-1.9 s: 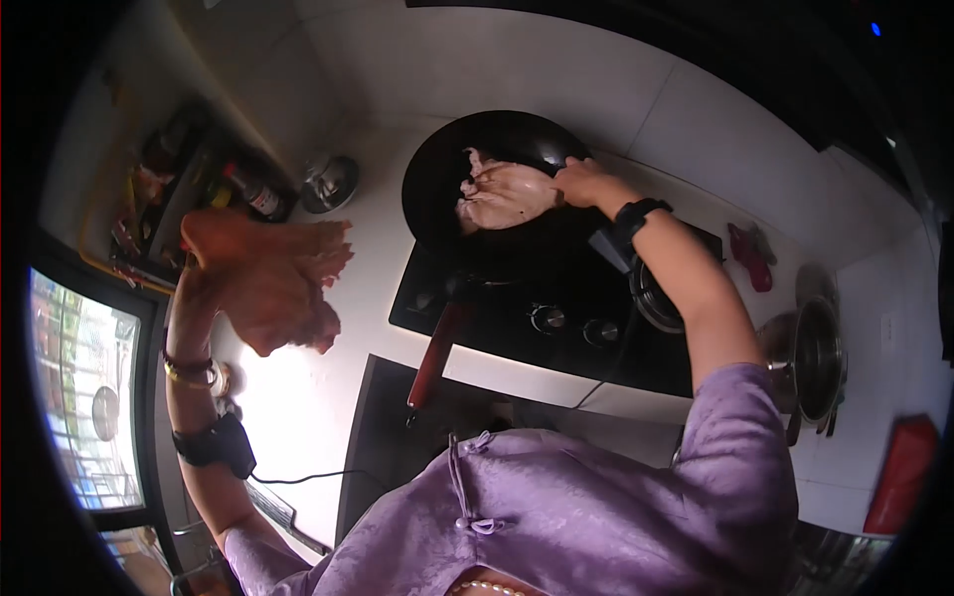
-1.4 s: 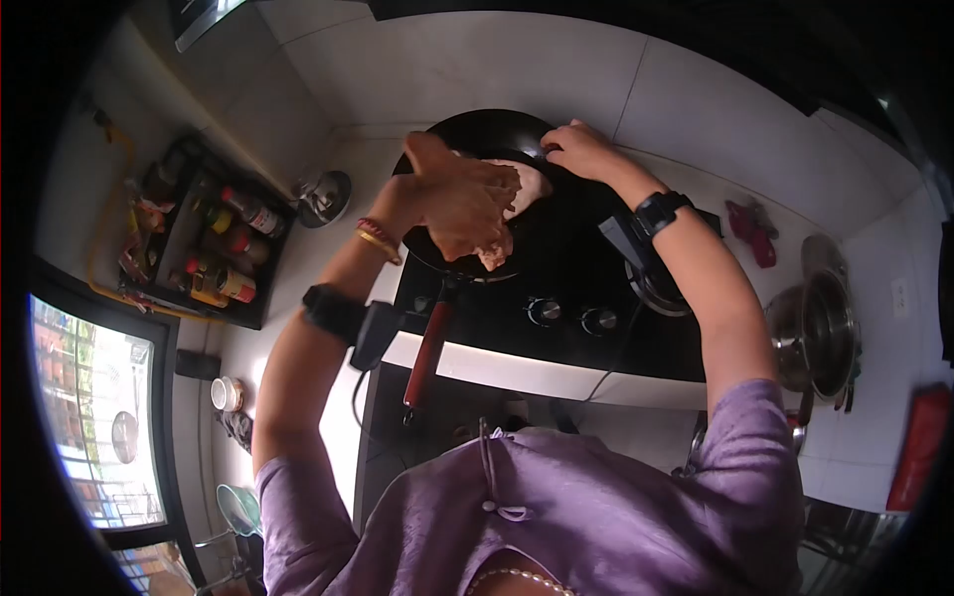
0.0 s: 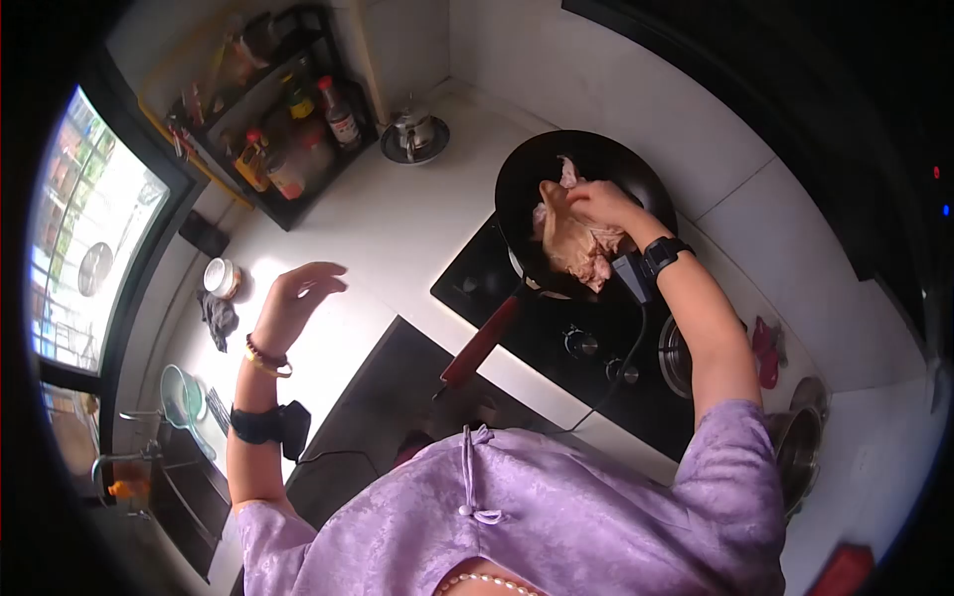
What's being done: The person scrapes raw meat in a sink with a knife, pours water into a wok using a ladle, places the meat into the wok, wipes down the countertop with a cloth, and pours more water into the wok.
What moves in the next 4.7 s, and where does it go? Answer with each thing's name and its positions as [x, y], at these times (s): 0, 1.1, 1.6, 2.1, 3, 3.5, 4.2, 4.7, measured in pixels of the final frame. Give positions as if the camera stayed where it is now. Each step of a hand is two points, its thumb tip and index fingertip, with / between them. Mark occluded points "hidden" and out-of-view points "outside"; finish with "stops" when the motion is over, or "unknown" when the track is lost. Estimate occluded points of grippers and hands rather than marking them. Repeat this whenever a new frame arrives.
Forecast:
steel cleaver with dark handle: [221, 413] [221, 413] [221, 413] [221, 413] [236, 403] [342, 358] [425, 360] [421, 358]
gray cleaning cloth: [218, 317] [218, 317] [218, 317] [218, 317] [218, 317] [224, 304] [357, 311] [216, 379]
left hand: [332, 285]/[342, 274] [174, 461]/[179, 461] [180, 504]/[184, 502] [225, 514]/[229, 514] [196, 424]/[201, 420] [224, 307]/[209, 302] [364, 336]/[366, 316] [227, 368]/[210, 371]
right hand: [572, 208]/[568, 203] [327, 438]/[329, 438] [209, 448]/[216, 430] [213, 464]/[213, 446] [271, 454]/[277, 437] [367, 483]/[376, 477] [414, 469]/[418, 460] [432, 464]/[434, 456]

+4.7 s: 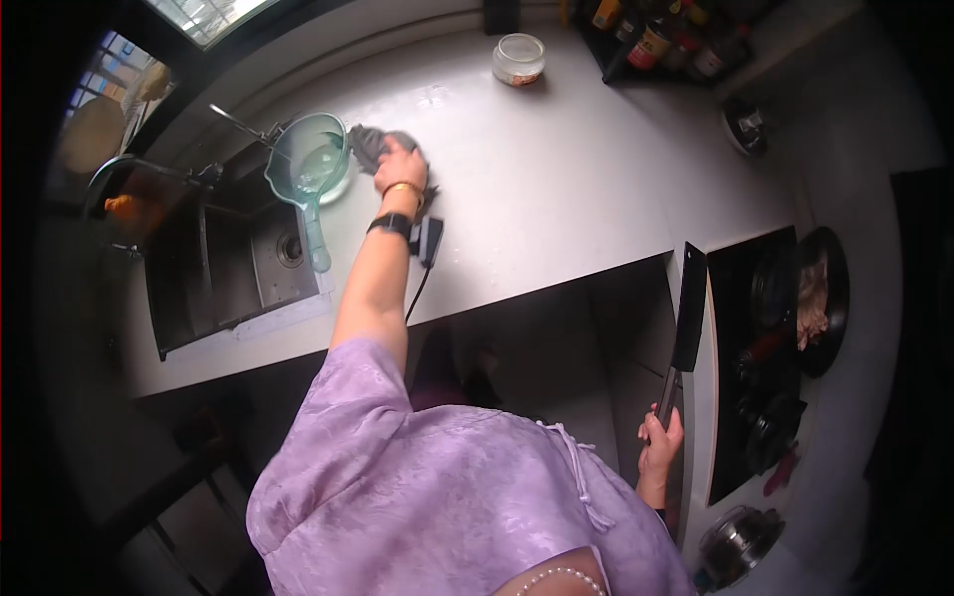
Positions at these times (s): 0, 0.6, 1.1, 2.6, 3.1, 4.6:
steel cleaver with dark handle: [689, 313] [677, 287] [555, 293] [277, 291] [249, 264] [286, 279]
gray cleaning cloth: [385, 152] [563, 224] [318, 288] [207, 239] [196, 264] [238, 165]
left hand: [417, 151]/[384, 138] [578, 270]/[591, 246] [334, 321]/[323, 293] [219, 236]/[222, 226] [206, 289]/[204, 269] [244, 185]/[243, 174]
right hand: [650, 414]/[654, 408] [641, 399]/[646, 390] [565, 415]/[571, 404] [244, 379]/[251, 363] [240, 346]/[246, 335] [256, 388]/[268, 374]

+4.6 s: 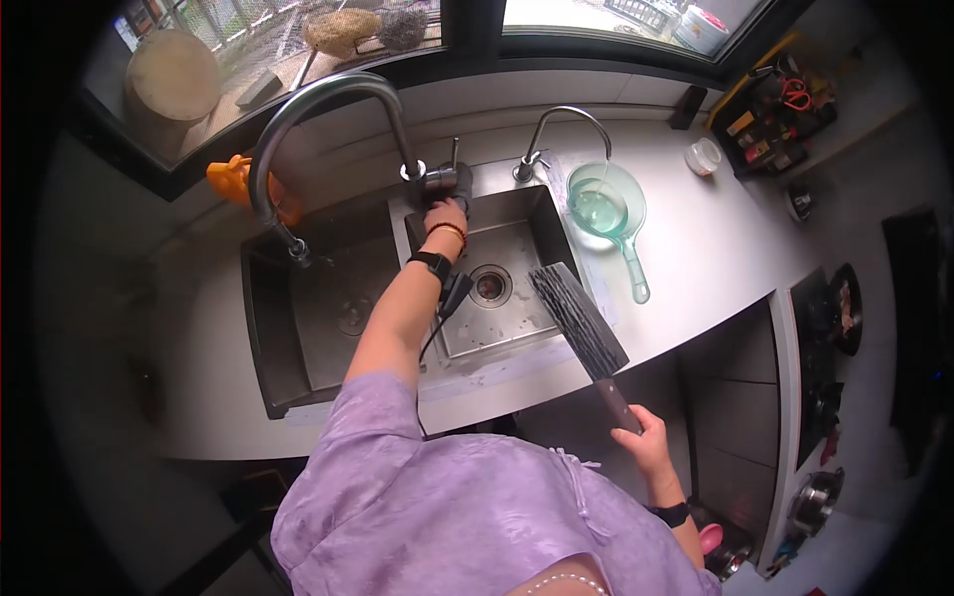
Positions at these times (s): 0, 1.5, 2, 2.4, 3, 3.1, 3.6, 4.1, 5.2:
steel cleaver with dark handle: [580, 322] [670, 399] [757, 510] [760, 562] [798, 575] [802, 576] [810, 559] [797, 553] [792, 556]
gray cleaning cloth: [455, 186] [542, 315] [615, 340] [603, 347] stops
left hand: [452, 214]/[442, 200] [543, 296]/[546, 282] [592, 373]/[609, 330] [678, 405]/[669, 401] [677, 364]/[672, 362] [709, 381]/[703, 377] [697, 423]/[693, 419] [699, 455]/[692, 453] [582, 507]/[583, 507]
right hand: [614, 433]/[619, 415] [646, 491]/[651, 485] [709, 552]/[709, 552] [723, 580]/[722, 581] [768, 585]/[766, 586] [773, 586]/[770, 587] [790, 570]/[788, 571] [779, 564]/[776, 568] [778, 483]/[775, 485]

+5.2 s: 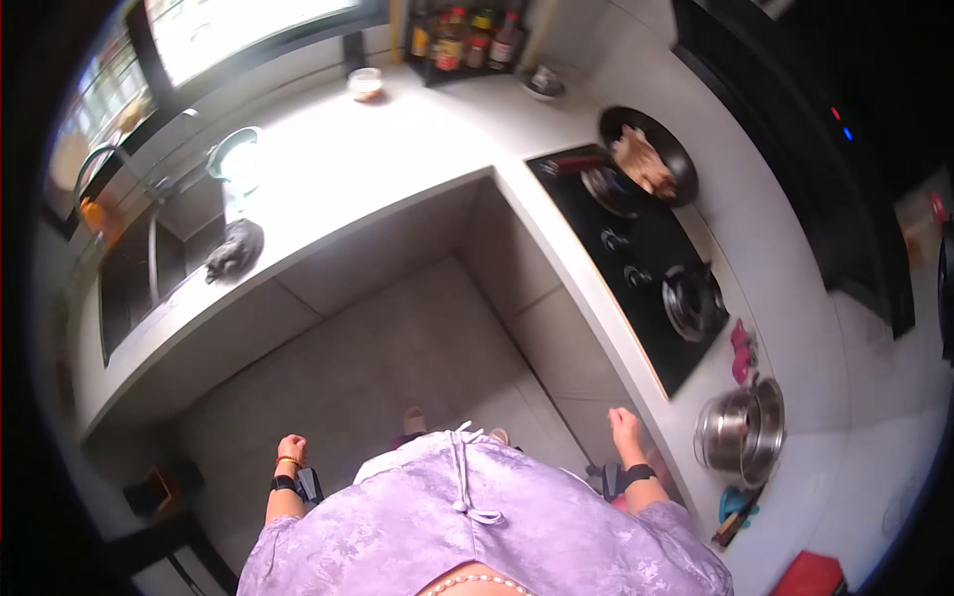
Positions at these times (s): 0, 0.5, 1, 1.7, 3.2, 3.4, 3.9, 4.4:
gray cleaning cloth: [234, 250] [234, 250] [234, 250] [438, 201] [513, 147] [516, 133] [584, 109] [541, 102]
left hand: [303, 440]/[306, 442] [296, 445]/[296, 446] [243, 281]/[222, 258] [423, 210]/[436, 188] [312, 220]/[318, 213] [312, 214]/[318, 209] [315, 218]/[311, 220] [322, 210]/[313, 212]
right hand: [614, 411]/[615, 416] [528, 345]/[532, 346] [468, 275]/[471, 276] [451, 182]/[441, 186] [494, 152]/[506, 148] [507, 141]/[512, 141] [579, 124]/[586, 123] [517, 119]/[530, 113]

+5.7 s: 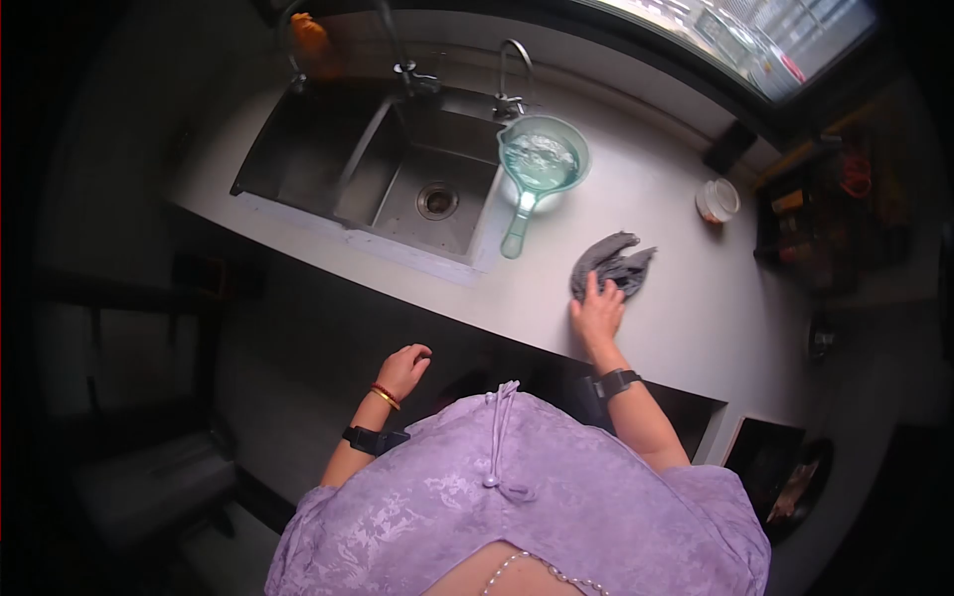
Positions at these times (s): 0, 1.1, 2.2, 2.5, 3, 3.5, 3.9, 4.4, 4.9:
translucent green plastic ladle: [541, 159] [541, 159] [544, 159] [546, 158] [571, 175] [776, 370] [814, 536] [793, 573] [794, 574]
gray cleaning cloth: [613, 267] [399, 248] [321, 224] stops
left hand: [426, 361]/[427, 354] [371, 285]/[380, 270] [511, 128]/[520, 130] [521, 119]/[529, 117] [512, 100]/[523, 99] [485, 148]/[494, 143] [547, 196]/[554, 188] [566, 215]/[571, 204] [565, 218]/[570, 206]
right hand: [575, 304]/[595, 273] [535, 236]/[528, 242] [529, 216]/[521, 220] [529, 216]/[522, 222] [549, 236]/[552, 244] [730, 454]/[727, 454] [767, 567]/[765, 565] [765, 580]/[760, 585] [765, 579]/[762, 582]

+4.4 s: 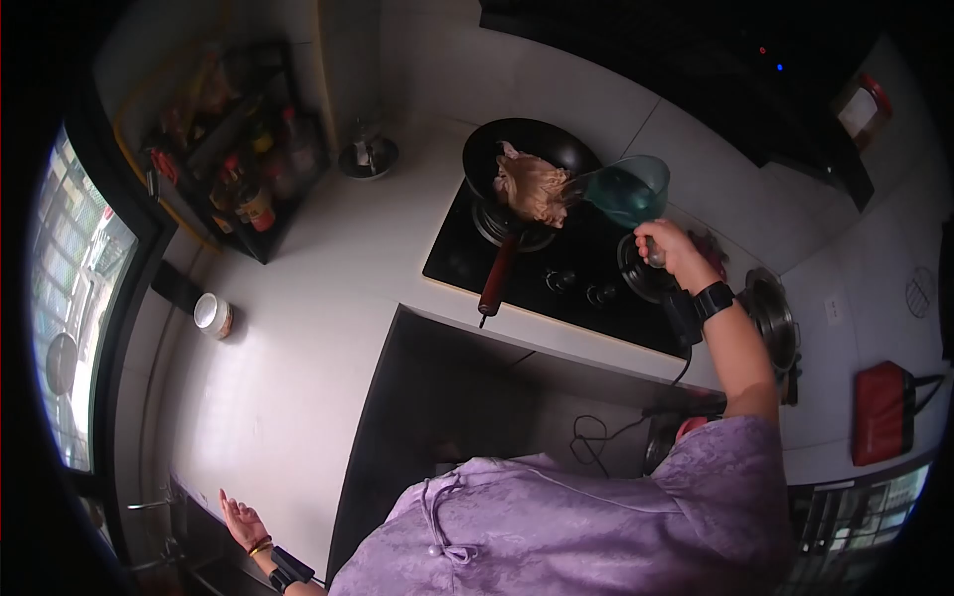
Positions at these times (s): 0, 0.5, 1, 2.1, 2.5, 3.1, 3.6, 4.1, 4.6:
translucent green plastic ladle: [629, 191] [637, 180] [607, 156] [191, 493] [188, 485] stops
left hand: [222, 501]/[218, 489] [226, 501]/[220, 489] [227, 511]/[222, 500] [176, 495]/[161, 485] [185, 496]/[172, 479] [194, 503]/[179, 487] [286, 564]/[267, 556] [335, 595]/[298, 582] unknown
right hand: [637, 228]/[642, 237] [639, 222]/[644, 225] [633, 214]/[636, 211] [233, 515]/[234, 510] [225, 508]/[229, 505] [323, 476]/[330, 482] [507, 516]/[509, 514] [594, 567]/[592, 570] [584, 564]/[583, 565]

